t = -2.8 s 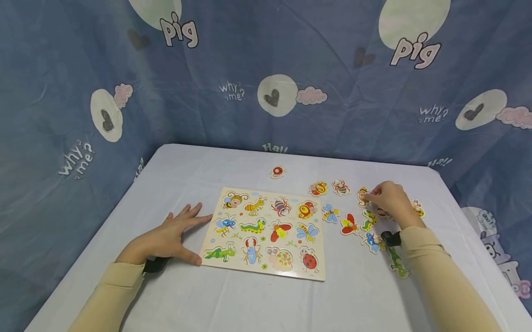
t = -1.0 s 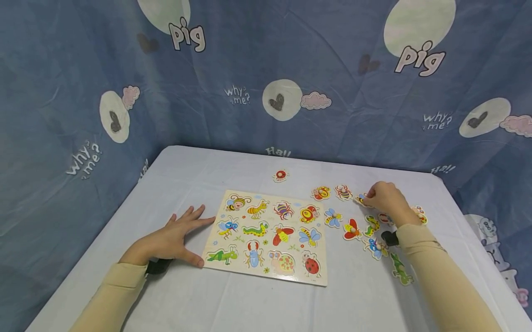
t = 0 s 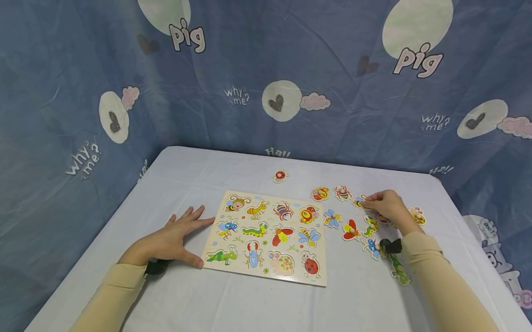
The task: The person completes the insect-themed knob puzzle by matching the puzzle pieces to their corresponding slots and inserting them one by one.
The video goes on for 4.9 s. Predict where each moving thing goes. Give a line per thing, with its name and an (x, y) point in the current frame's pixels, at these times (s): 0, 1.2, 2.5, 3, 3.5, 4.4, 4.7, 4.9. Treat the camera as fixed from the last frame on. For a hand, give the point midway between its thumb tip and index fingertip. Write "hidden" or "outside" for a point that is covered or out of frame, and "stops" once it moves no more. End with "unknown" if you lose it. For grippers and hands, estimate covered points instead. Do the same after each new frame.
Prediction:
striped bee puzzle piece: (362, 202) (355, 195) (319, 185) (306, 186) (290, 186) (264, 190) (257, 193) (253, 196)
right hand: (355, 204) (350, 196) (313, 186) (299, 186) (285, 187) (259, 189) (252, 192) (247, 194)

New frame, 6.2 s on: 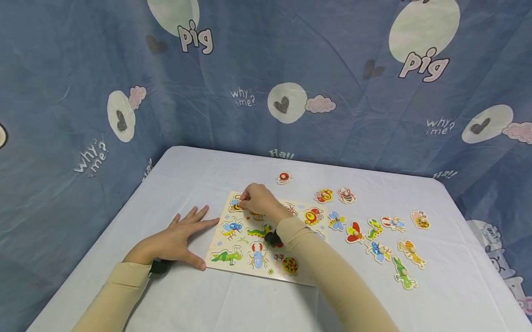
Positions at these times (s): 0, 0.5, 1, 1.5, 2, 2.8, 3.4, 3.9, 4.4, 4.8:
right hand: (232, 203) (232, 205) (232, 205) (239, 205) (252, 201) (272, 198) (299, 201) (328, 212) (357, 226) (382, 239)

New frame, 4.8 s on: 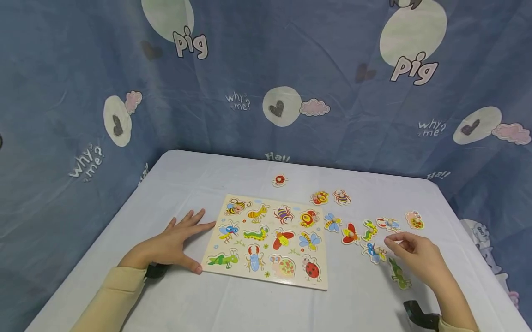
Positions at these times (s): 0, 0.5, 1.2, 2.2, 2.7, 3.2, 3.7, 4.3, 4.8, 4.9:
orange ant puzzle piece: (405, 252) (405, 252) (405, 252) (404, 251) (404, 249) (403, 246) (404, 244) (404, 243) (397, 235) (395, 234)
right hand: (377, 240) (392, 248) (396, 263) (398, 254) (395, 250) (396, 247) (398, 246) (397, 241) (390, 233) (388, 231)

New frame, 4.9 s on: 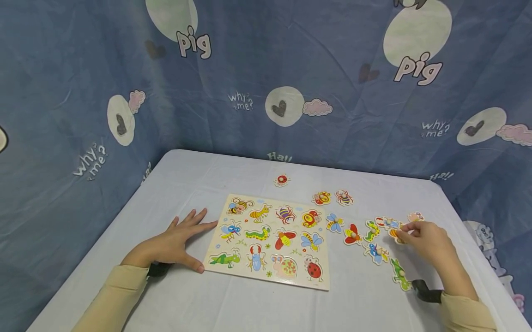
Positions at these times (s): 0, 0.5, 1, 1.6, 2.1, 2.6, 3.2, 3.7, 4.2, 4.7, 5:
orange ant puzzle piece: (398, 235) (377, 223) (351, 213) (321, 209) (304, 209) (289, 209) (272, 211) (260, 214) stops
right hand: (391, 232) (370, 222) (343, 213) (315, 209) (298, 207) (283, 207) (267, 210) (256, 213) (252, 214) stops

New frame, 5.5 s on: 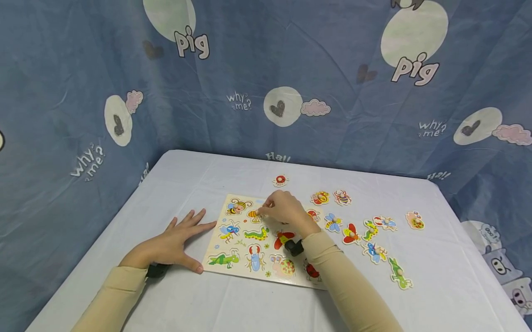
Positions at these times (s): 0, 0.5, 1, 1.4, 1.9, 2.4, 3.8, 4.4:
right hand: (254, 212) (269, 202) (286, 196) (300, 193) (316, 193) (327, 195) (338, 200) (340, 202)

